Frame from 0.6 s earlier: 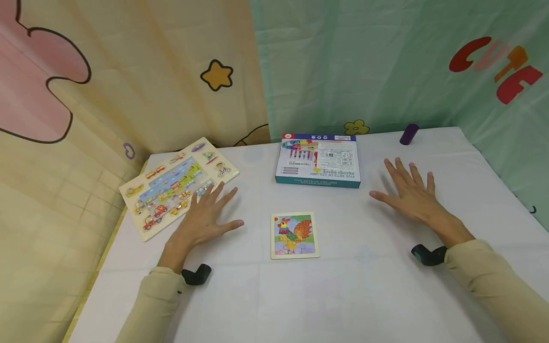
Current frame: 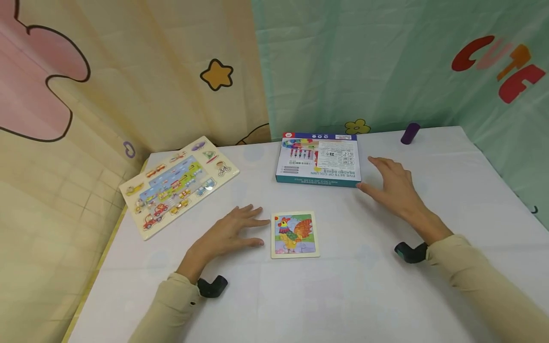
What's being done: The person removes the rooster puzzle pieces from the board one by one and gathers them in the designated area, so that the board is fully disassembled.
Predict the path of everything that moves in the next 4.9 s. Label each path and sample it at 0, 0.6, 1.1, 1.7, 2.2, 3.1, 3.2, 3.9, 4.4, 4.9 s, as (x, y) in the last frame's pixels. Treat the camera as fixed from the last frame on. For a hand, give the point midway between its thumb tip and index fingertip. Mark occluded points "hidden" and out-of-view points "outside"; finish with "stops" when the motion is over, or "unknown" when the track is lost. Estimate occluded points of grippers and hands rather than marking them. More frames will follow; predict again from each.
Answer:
puzzle piece with sun and rooster head: (281, 223) (281, 223) (281, 223) (281, 223) (282, 222) (281, 223) (281, 223) (308, 217) (331, 217) (331, 218)
left hand: (264, 236) (273, 243) (275, 249) (276, 252) unknown
right hand: (363, 172) (311, 207) (283, 225) (282, 226) (281, 225) (281, 218) (280, 219) (309, 212) (332, 212) (334, 212)

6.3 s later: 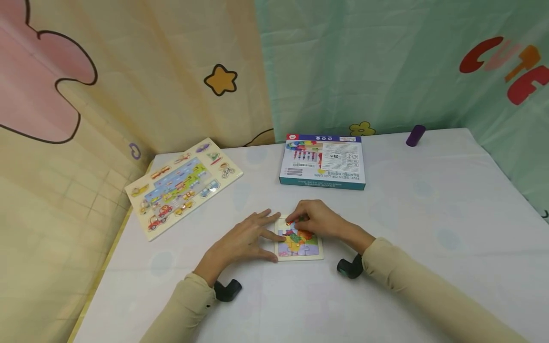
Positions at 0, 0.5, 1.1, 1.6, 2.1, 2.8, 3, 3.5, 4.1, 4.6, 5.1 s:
puzzle piece with blue sky and red comb: (294, 223) (294, 223) (297, 222) (297, 220) (298, 219) (321, 215) (334, 215) (352, 218) stops
right hand: (288, 225) (288, 226) (287, 226) (289, 225) (290, 223) (320, 217) (334, 216) (353, 217) (352, 217) (351, 218) (341, 212)

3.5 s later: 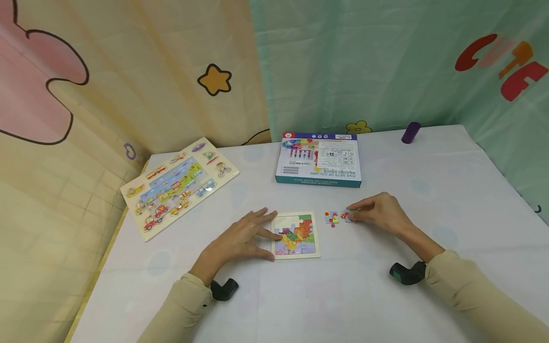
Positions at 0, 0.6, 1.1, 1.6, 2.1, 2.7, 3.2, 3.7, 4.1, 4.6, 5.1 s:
green puzzle piece with orange tail top: (305, 222) (305, 222) (305, 222) (305, 222) (305, 222) hidden hidden (303, 224) (305, 221) (330, 218) (363, 218)
right hand: (349, 215) (348, 215) (348, 215) (337, 209) (299, 216) (297, 217) (296, 216) (298, 217) (302, 220) (329, 215) (362, 215)

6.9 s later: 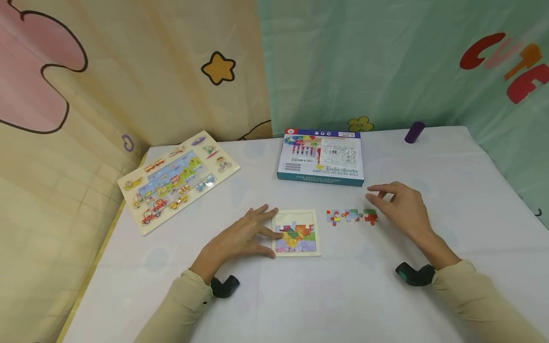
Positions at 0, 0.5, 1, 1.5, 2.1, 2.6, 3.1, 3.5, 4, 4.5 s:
puzzle piece with purple and yellow breast: (284, 232) (284, 232) (284, 232) (282, 233) (283, 235) (283, 231) (308, 233) (335, 235) stops
left hand: (276, 250) (276, 250) (275, 250) (277, 233) stops
right hand: (366, 197) (295, 226) (283, 235) (283, 235) (284, 239) (285, 233) (312, 231) (340, 232) stops

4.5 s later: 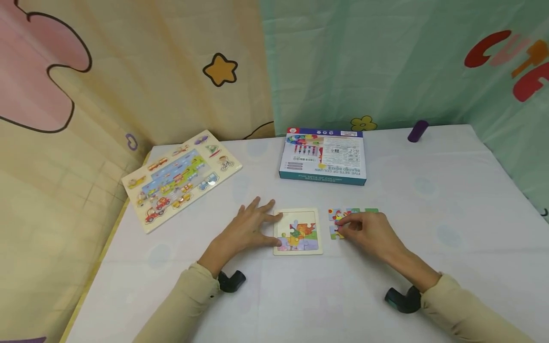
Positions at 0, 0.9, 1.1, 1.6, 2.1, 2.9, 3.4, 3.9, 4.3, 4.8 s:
puzzle piece with green wing: (297, 232) (297, 232) (297, 232) (297, 232) (297, 232) (296, 230) (307, 230) (344, 233) (357, 234) (357, 233)
right hand: (339, 230) (340, 229) (334, 227) (298, 233) (298, 233) (300, 232) (312, 228) (348, 227) (361, 228) (360, 228)

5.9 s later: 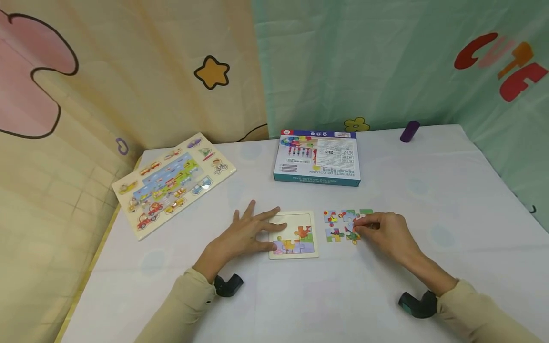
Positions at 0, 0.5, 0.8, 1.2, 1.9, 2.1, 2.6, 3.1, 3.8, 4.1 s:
puzzle piece with orange feathers and grass: (304, 232) (304, 232) (304, 232) (304, 232) (304, 233) (304, 235) (304, 232) (331, 232) (372, 233) (371, 232)
right hand: (357, 229) (334, 229) (309, 235) (308, 238) (308, 237) (307, 235) (308, 232) (338, 232) (380, 231) (377, 230)

